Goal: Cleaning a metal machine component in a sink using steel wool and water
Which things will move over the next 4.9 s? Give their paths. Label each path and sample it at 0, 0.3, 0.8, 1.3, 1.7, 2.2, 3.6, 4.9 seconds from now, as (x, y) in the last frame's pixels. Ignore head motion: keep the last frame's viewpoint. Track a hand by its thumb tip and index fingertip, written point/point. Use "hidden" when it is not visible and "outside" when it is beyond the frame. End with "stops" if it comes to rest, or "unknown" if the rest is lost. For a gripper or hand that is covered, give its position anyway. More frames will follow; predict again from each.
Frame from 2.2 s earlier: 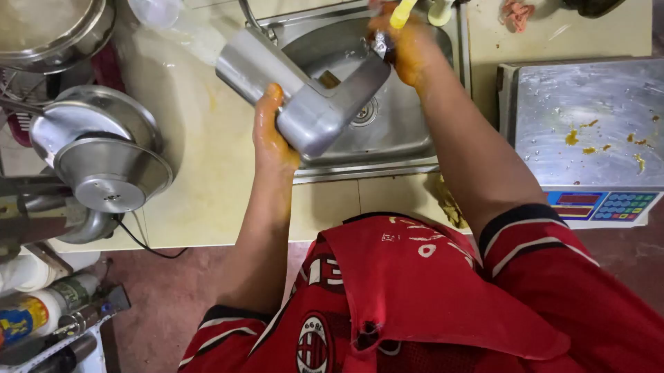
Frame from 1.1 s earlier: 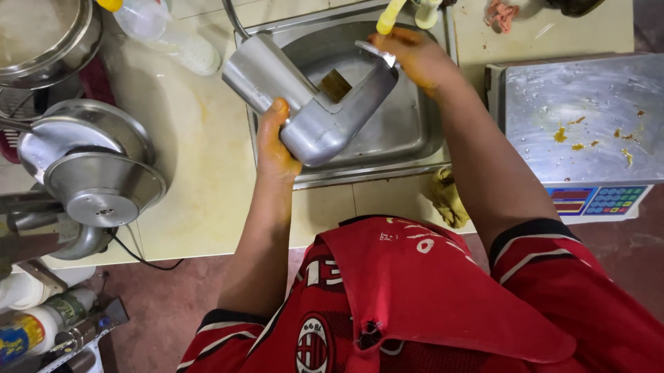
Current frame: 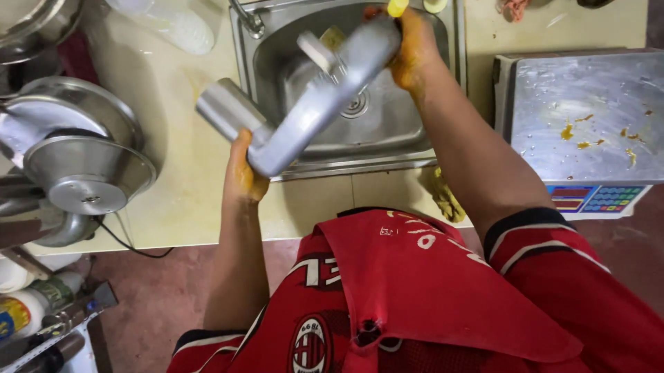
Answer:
metal juicer lid with spout: (309, 104) (317, 109) (356, 96) (430, 85) (449, 81) (401, 65) (404, 75) (359, 71)
left hand: (242, 129)/(257, 126) (265, 161)/(258, 134) (308, 101)/(312, 96) (376, 46)/(376, 46) (416, 3)/(413, 12) outside/(423, 3) (393, 34)/(400, 32) (357, 43)/(375, 60)
right hand: (389, 8)/(372, 11) (387, 45)/(371, 52) (435, 112)/(436, 64) (507, 134)/(479, 100) (448, 170)/(476, 121) (398, 159)/(427, 118) (402, 84)/(434, 33) (374, 45)/(373, 19)

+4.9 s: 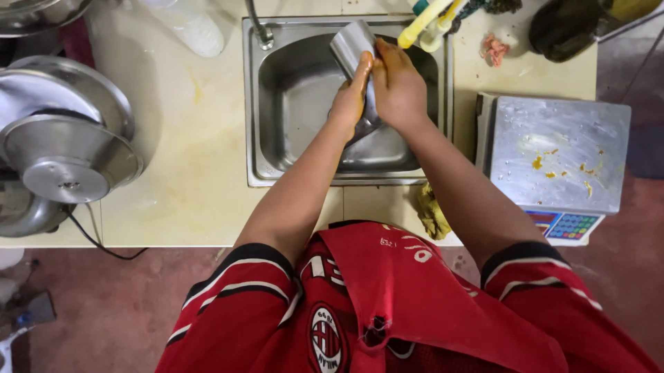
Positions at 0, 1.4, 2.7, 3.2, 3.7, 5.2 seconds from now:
metal juicer lid with spout: (363, 83) (368, 89) (381, 109) (384, 107) (383, 98) (379, 106)
left hand: (368, 54)/(377, 76) (362, 53)/(368, 65) (405, 45)/(395, 41) (407, 44)/(397, 44) (376, 33)/(368, 37) (398, 38)/(384, 40)
right hand: (378, 62)/(378, 41) (384, 51)/(377, 54) (390, 83)/(410, 54) (374, 103)/(410, 56) (366, 102)/(405, 57) (367, 115)/(405, 70)

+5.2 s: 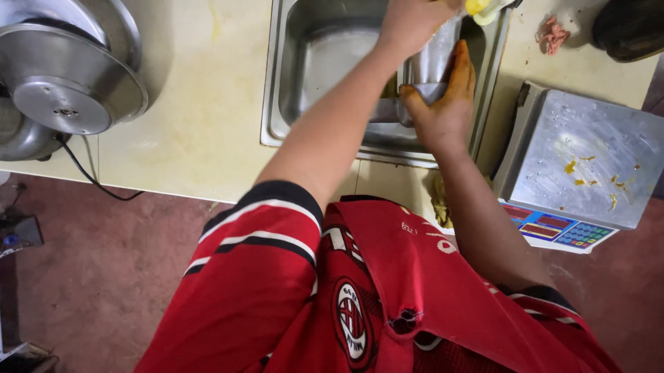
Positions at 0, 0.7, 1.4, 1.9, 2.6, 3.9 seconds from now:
metal juicer lid with spout: (423, 81) (434, 80) (423, 59) (428, 51) (408, 44) (393, 49)
left hand: (461, 3)/(443, 3) (440, 38)/(424, 77) (443, 16)/(433, 45) (459, 37)/(436, 46) (399, 2)/(393, 14) (294, 21)/(337, 16)
right hand: (410, 90)/(464, 45) (460, 14)/(459, 38) (450, 40)/(451, 20) (473, 21)/(459, 35) (454, 41)/(447, 34) (487, 20)/(474, 23)

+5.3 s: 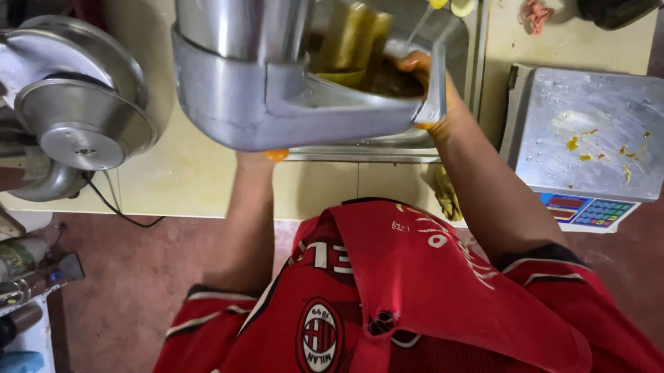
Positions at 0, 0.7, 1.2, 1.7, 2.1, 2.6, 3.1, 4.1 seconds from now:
metal juicer lid with spout: (306, 78) (327, 65) (312, 79) (326, 92) (311, 95) (316, 104) (320, 101) (339, 120)
translucent soap bottle with yellow cap: (213, 16) (213, 16) (213, 16) (213, 16) (213, 16) (286, 53) (382, 101) (394, 169)
left hand: (276, 90)/(265, 83) (289, 103)/(284, 81) (271, 96)/(286, 85) (274, 100)/(277, 93) (266, 97)/(283, 98) (277, 110)/(286, 110) (274, 112)/(278, 111) (296, 125)/(302, 124)
right hand: (402, 65)/(394, 62) (433, 61)/(428, 21) unknown

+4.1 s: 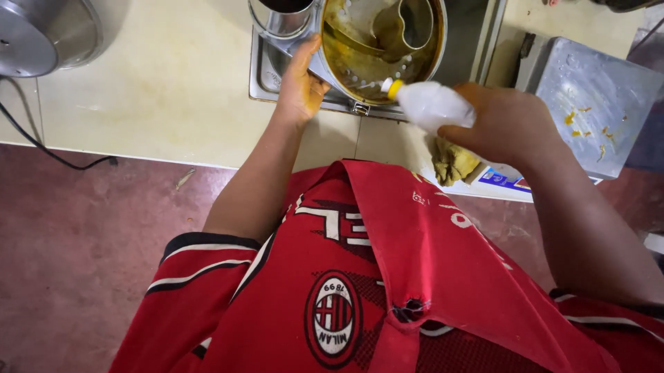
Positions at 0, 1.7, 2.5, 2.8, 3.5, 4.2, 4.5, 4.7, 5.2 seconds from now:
metal juicer lid with spout: (368, 44) (374, 36) (373, 24) (367, 34) (380, 8) outside outside (383, 8) (375, 21)
translucent soap bottle with yellow cap: (441, 108) outside hidden hidden outside hidden hidden hidden hidden
steel wool scrubber: hidden hidden hidden hidden hidden outside outside outside (362, 0)
left hand: (318, 41)/(320, 42) (323, 40)/(330, 38) (323, 57)/(327, 38) (327, 39)/(331, 36) (336, 14)/(347, 11) (341, 1)/(343, 2) outside outside outside/(339, 4)
right hand: (446, 131)/(456, 96) (525, 27)/outside unknown

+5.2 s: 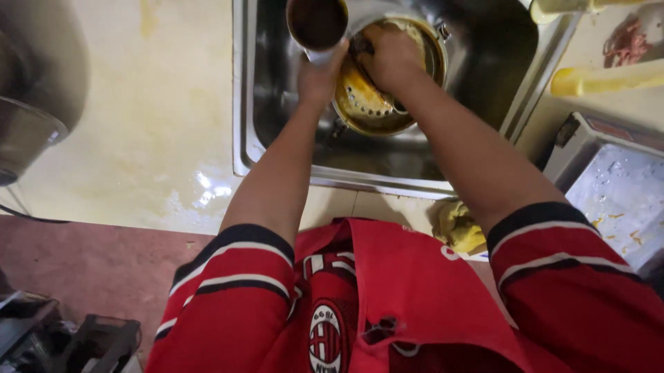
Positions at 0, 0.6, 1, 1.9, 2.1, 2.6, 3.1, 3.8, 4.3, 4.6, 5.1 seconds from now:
metal juicer lid with spout: (376, 78) (376, 87) (377, 90) (381, 93) (395, 122) (397, 250) (401, 250) (366, 245) (412, 268) (418, 272) (403, 281)
steel wool scrubber: (362, 47) (370, 54) (366, 64) (401, 62) (394, 83) (405, 145) (422, 164) (384, 209) (353, 245) (347, 250) (337, 257)
left hand: (348, 46)/(334, 50) (351, 43)/(330, 52) (356, 45)/(324, 52) (358, 59)/(352, 41) (362, 83)/(352, 46) (357, 249)/(343, 151) (327, 246)/(324, 168) (305, 219)/(315, 177) (308, 225)/(316, 222) (323, 233)/(342, 216) (304, 252)/(317, 230)
right hand: (361, 55)/(366, 38) (365, 50)/(372, 42) (370, 89)/(371, 68) (398, 67)/(410, 48) (395, 95)/(403, 51) (408, 148)/(436, 121) (437, 159)/(477, 129) unknown

